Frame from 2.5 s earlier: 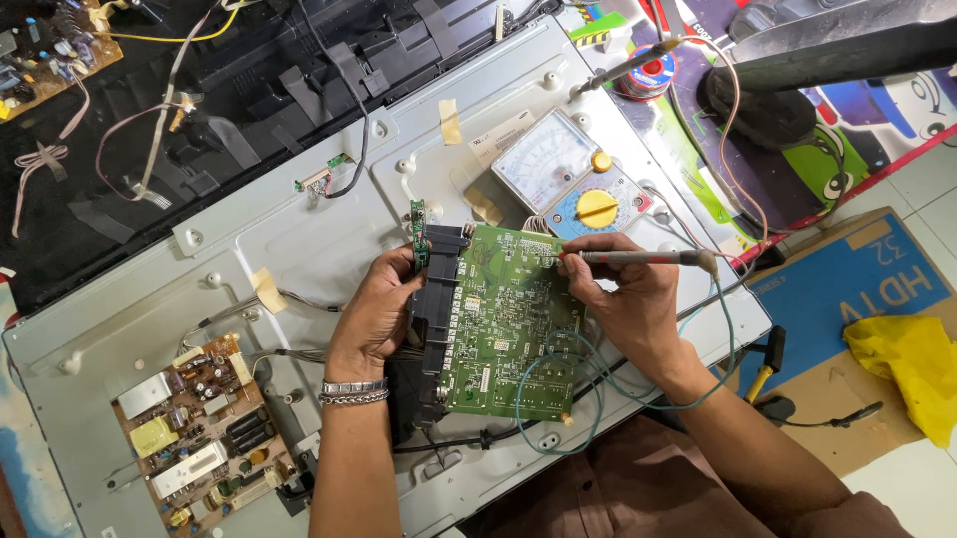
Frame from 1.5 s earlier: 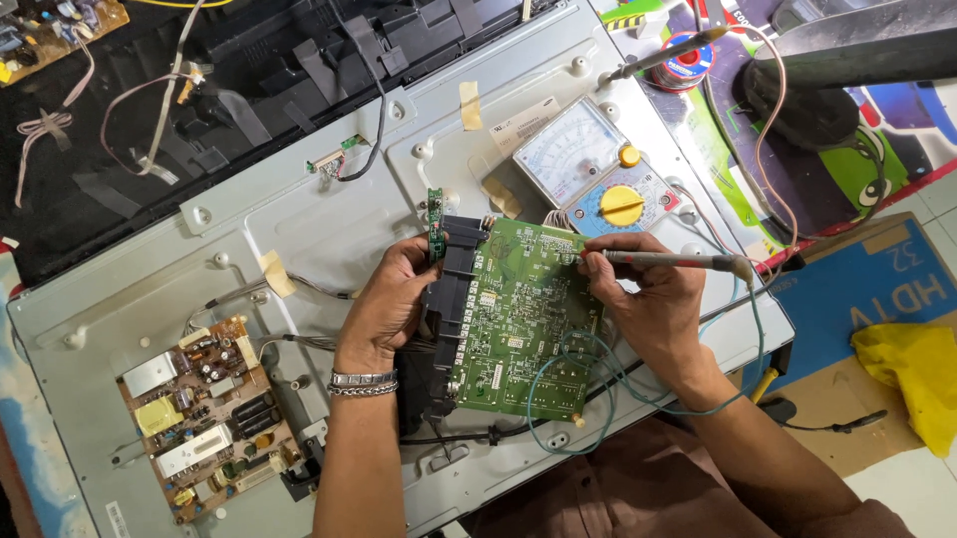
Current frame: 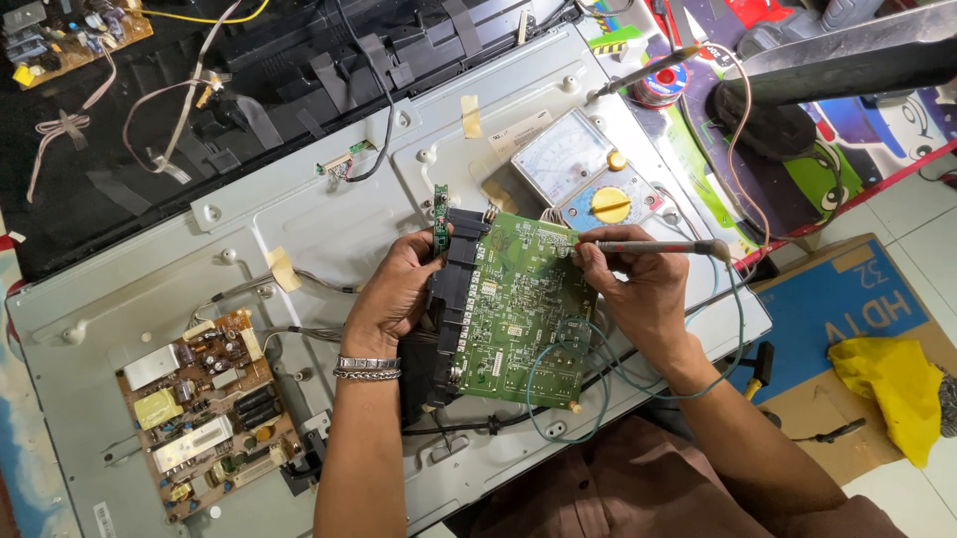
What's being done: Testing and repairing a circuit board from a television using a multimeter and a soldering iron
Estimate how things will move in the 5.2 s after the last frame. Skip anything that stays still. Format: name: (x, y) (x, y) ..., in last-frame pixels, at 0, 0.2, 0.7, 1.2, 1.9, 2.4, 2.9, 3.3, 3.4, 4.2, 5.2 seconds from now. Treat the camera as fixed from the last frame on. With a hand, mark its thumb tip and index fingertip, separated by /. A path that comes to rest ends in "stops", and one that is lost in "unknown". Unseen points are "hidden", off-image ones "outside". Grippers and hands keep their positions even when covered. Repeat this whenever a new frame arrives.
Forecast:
test probe with teal wire: (653, 247) (653, 246) (654, 248) (654, 247) (654, 247) (655, 246) (654, 246) (655, 246) (655, 247) (765, 228) (666, 228)
right hand: (585, 247)/(585, 235) (584, 247)/(583, 235) (586, 247)/(586, 235) (585, 246)/(585, 236) (585, 246)/(585, 234) (584, 247)/(584, 235) (584, 248)/(584, 235) (584, 247)/(584, 235) (584, 247)/(584, 235) (715, 188)/(705, 176) (621, 206)/(622, 176)

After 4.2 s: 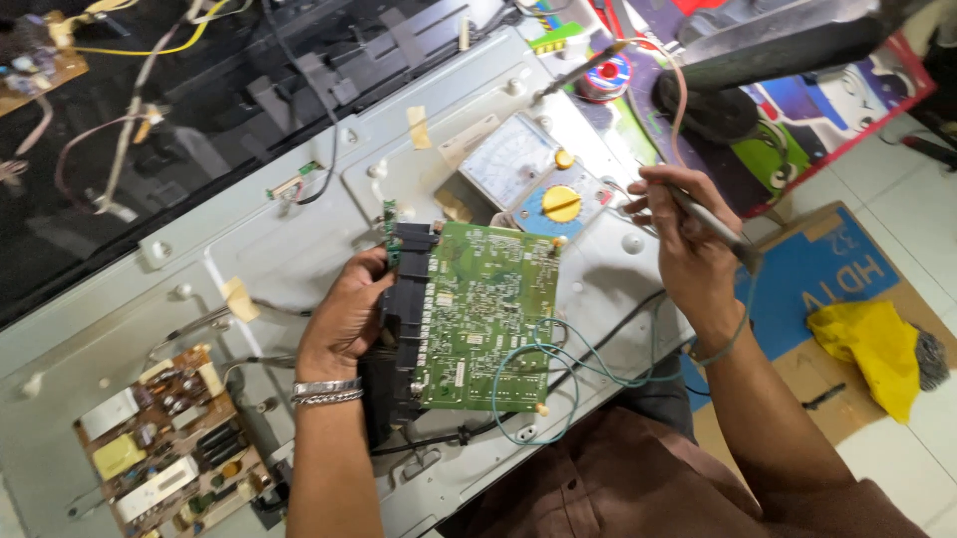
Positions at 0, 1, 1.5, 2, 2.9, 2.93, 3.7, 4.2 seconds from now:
test probe with teal wire: (706, 218) (613, 226) (621, 276) (763, 221) (599, 258) stops
right hand: (654, 183)/(644, 172) (568, 207)/(564, 178) (559, 242)/(548, 220) (676, 206)/(652, 193) (544, 255)/(538, 240) (543, 256)/(537, 241) (536, 256)/(531, 243) (532, 258)/(529, 247)

